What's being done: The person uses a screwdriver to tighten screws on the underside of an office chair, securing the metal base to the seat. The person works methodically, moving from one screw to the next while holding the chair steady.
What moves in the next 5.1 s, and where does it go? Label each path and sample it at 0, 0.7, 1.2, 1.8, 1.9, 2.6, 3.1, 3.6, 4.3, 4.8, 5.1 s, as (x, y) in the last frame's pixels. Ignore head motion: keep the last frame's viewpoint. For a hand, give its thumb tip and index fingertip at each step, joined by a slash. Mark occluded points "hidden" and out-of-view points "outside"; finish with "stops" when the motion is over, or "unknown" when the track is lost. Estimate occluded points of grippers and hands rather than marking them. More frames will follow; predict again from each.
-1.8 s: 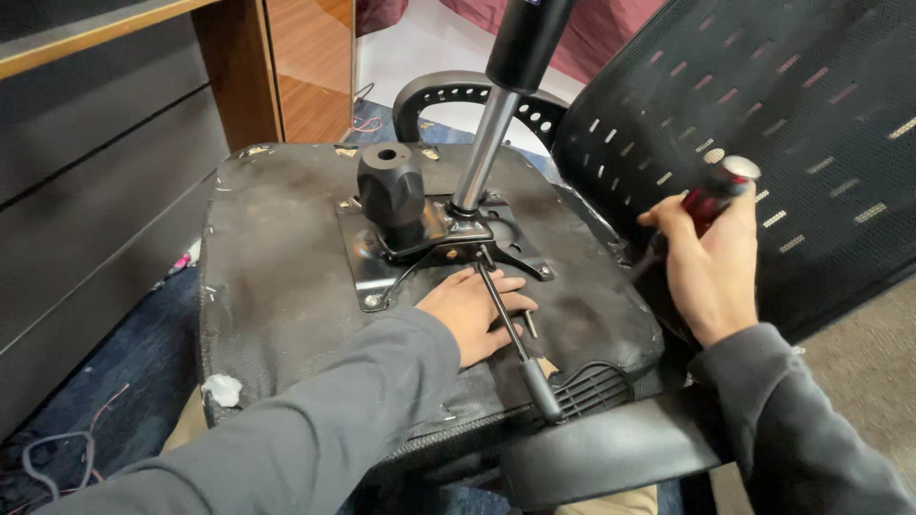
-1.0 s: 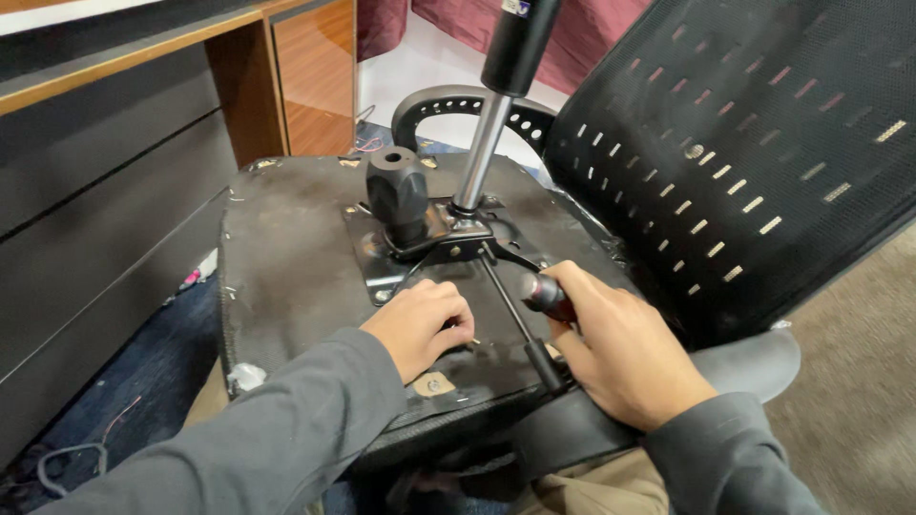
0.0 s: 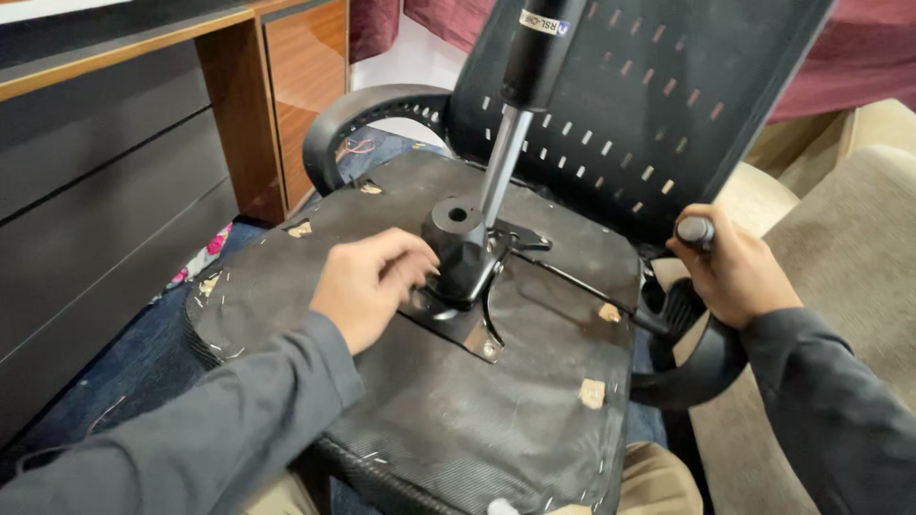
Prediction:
black mesh office chair: (479, 257) (466, 263) (476, 254) (497, 243) (497, 236) (480, 237) (500, 242) (547, 259) (535, 251) stops
red and black screwdriver: (697, 239) (492, 334) (511, 324) (588, 310) (596, 303) (515, 347) (545, 377) (666, 431) (514, 287) stops
small metal screw: (434, 270) hidden hidden hidden hidden hidden hidden hidden hidden hidden (457, 274)
left hand: (422, 263)/(428, 262) (381, 267)/(398, 258) (397, 268)/(408, 262) (452, 285)/(452, 274) (459, 288)/(461, 285) (408, 277)/(410, 285) (438, 309)/(436, 306) (554, 393)/(551, 386) (459, 272)/(462, 263) (430, 306)/(450, 283) (459, 287)/(456, 284)
right hand: (673, 242)/(684, 217) (456, 334)/(494, 318) (483, 329)/(508, 305) (553, 322)/(560, 286) (564, 317)/(564, 280) (467, 389)/(499, 341) (533, 439)/(502, 338) (651, 460)/(590, 402) (497, 289)/(511, 274) (491, 284)/(506, 272) (491, 298)/(502, 274)

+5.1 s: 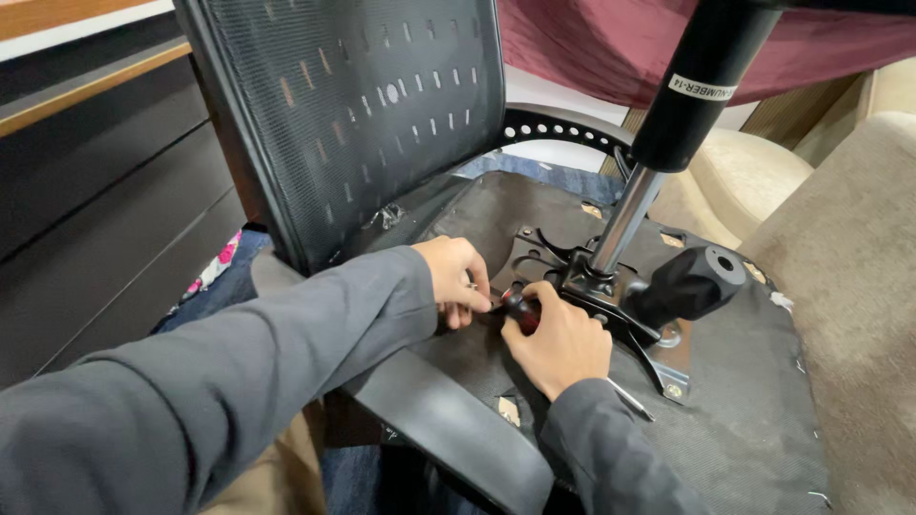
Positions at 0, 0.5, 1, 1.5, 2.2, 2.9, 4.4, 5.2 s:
red and black screwdriver: (532, 316) (531, 319) (549, 318) (644, 285) (601, 264) (587, 254) (573, 258) (583, 259)
small metal screw: (477, 290) (491, 289) (494, 294) (501, 300) (501, 300) (506, 302) stops
left hand: (479, 304)/(479, 298) (484, 297)/(492, 288) (487, 297)/(495, 285) (444, 284)/(452, 270) (475, 332)/(483, 287) (484, 325)/(501, 294) (483, 322)/(501, 289) (484, 322)/(507, 290)
right hand: (510, 321)/(528, 297) (512, 322)/(528, 299) (522, 322)/(541, 306) (637, 257)/(650, 254) (623, 245)/(632, 242) (596, 236)/(609, 229) (561, 268)/(576, 239) (562, 264)/(591, 242)

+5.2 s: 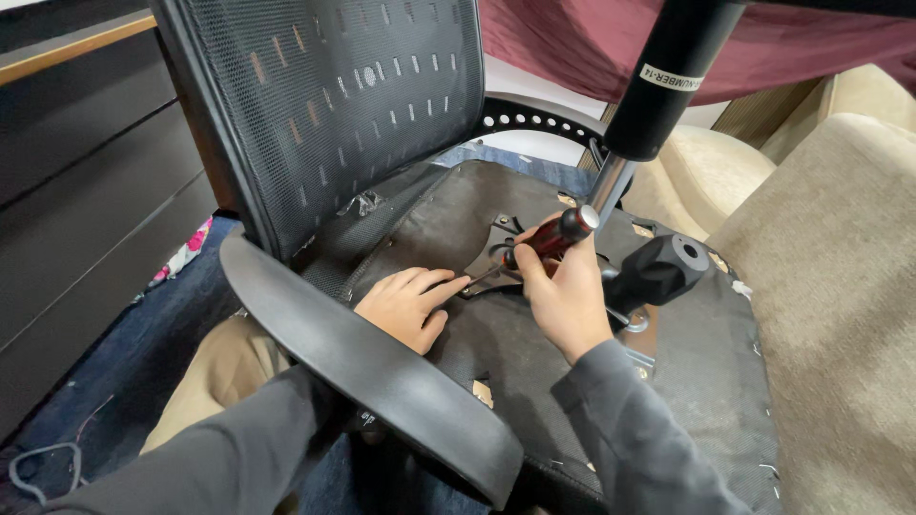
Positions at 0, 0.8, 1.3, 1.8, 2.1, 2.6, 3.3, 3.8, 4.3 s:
red and black screwdriver: (537, 246) (521, 242) (541, 240) (574, 246) (619, 143) (653, 107) (591, 109) (536, 89) (557, 260)
left hand: (442, 312)/(465, 279) (440, 313)/(458, 278) (440, 316)/(460, 273) (440, 316)/(461, 264) (438, 314)/(456, 262) (444, 318)/(458, 271) (442, 325)/(455, 283) (439, 325)/(455, 289) (440, 327)/(460, 289)
right hand: (517, 251)/(544, 229) (492, 244)/(510, 228) (516, 238)/(547, 228) (566, 230)/(580, 219) (561, 146)/(586, 123) (601, 87)/(675, 40) (531, 106)/(587, 40) (496, 117)/outside (557, 261)/(572, 250)

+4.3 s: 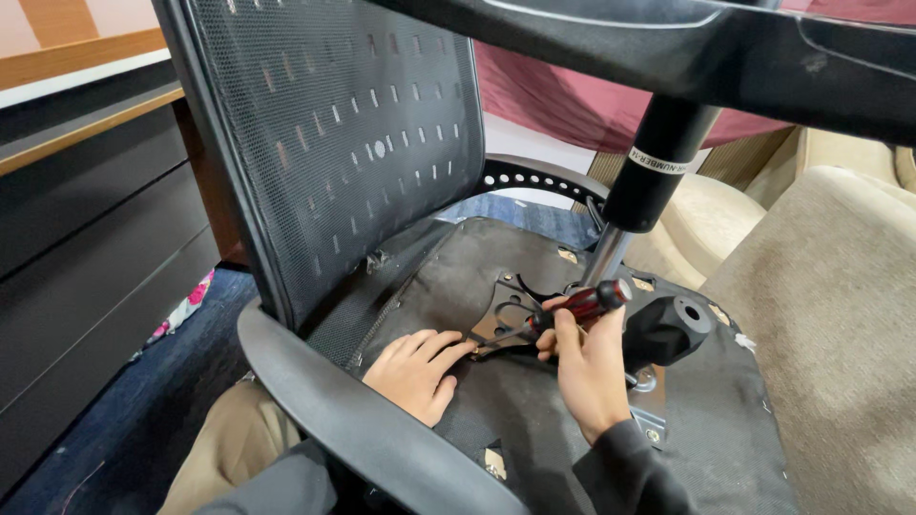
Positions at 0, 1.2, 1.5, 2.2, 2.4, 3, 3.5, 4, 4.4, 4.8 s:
red and black screwdriver: (563, 313) (538, 297) (527, 298) (518, 292) (532, 295) (536, 301) (541, 301) (541, 294) (547, 292) (541, 303)
right hand: (563, 314)/(577, 302) (525, 302)/(551, 290) (507, 293)/(527, 274) (508, 288)/(526, 270) (508, 283)/(546, 268) (516, 301)/(535, 284) (517, 299)/(550, 285) (520, 301)/(547, 274) (528, 295)/(555, 272) (516, 311)/(543, 291)

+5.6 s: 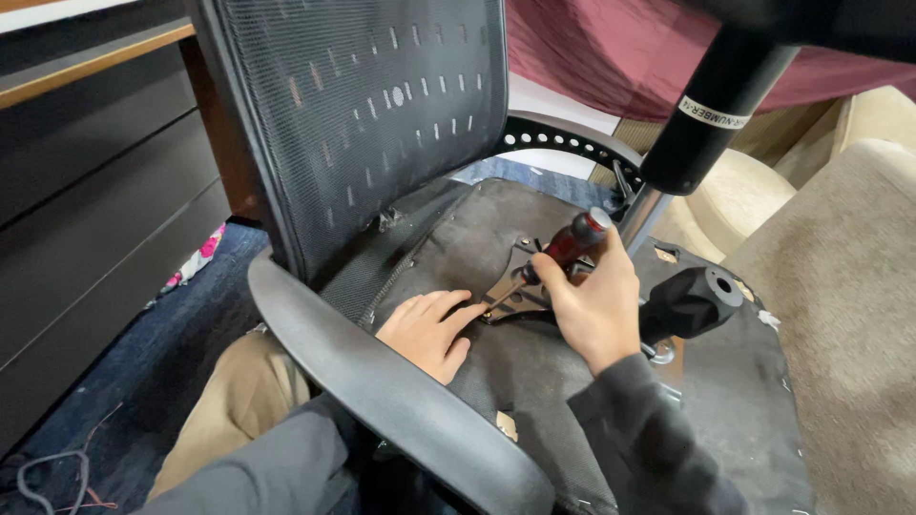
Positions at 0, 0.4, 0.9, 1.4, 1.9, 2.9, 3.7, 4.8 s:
red and black screwdriver: (554, 257) (553, 264) (552, 267) (543, 274) (547, 280) (553, 270) (567, 275) (560, 269)
left hand: (464, 342)/(478, 305) (464, 345)/(479, 307) (461, 341)/(476, 307) (460, 346)/(474, 307) (458, 346)/(474, 309) (464, 345)/(477, 308) (461, 333)/(478, 312) (424, 308)/(475, 309)
right hand: (541, 263)/(569, 237) (539, 265)/(552, 239) (531, 277)/(551, 256) (522, 278)/(535, 264) (524, 278)/(545, 273) (533, 267)/(544, 255) (546, 273)/(560, 257) (542, 271)/(566, 250)

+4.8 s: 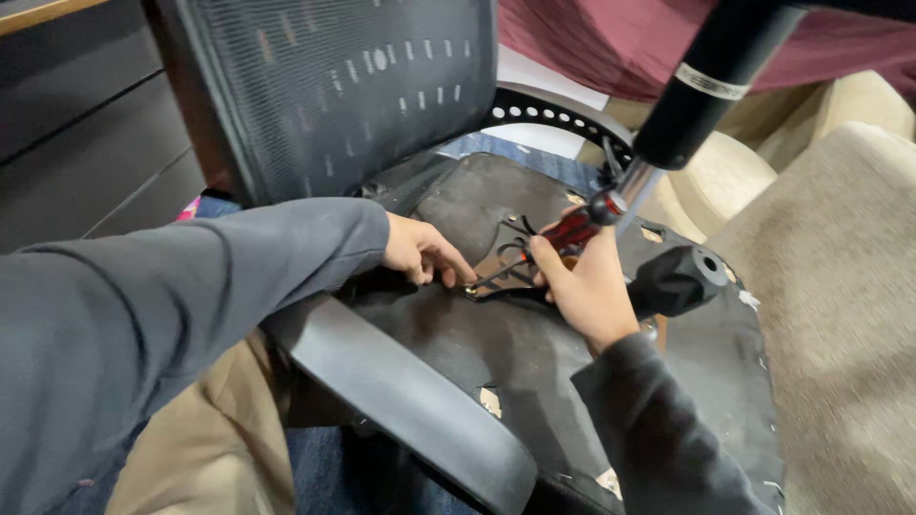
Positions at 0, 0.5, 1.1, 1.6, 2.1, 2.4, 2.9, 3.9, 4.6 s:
red and black screwdriver: (555, 242) (560, 242) (556, 239) (561, 236) (546, 225) (546, 232) stops
left hand: (417, 282)/(469, 283) (411, 298)/(472, 288) (412, 303)/(471, 289) (420, 301)/(472, 288) (538, 257)/(539, 215) (536, 258)/(539, 222) (530, 280)/(530, 241) (403, 292)/(470, 290) (472, 240)/(489, 238)
right hand: (537, 244)/(562, 223) (544, 241)/(574, 209) (535, 238)/(561, 224) (545, 232)/(564, 215) (536, 212)/(541, 208) (536, 228)/(550, 215) (530, 246)/(544, 237) (524, 241)/(547, 224) (551, 226)/(556, 210)

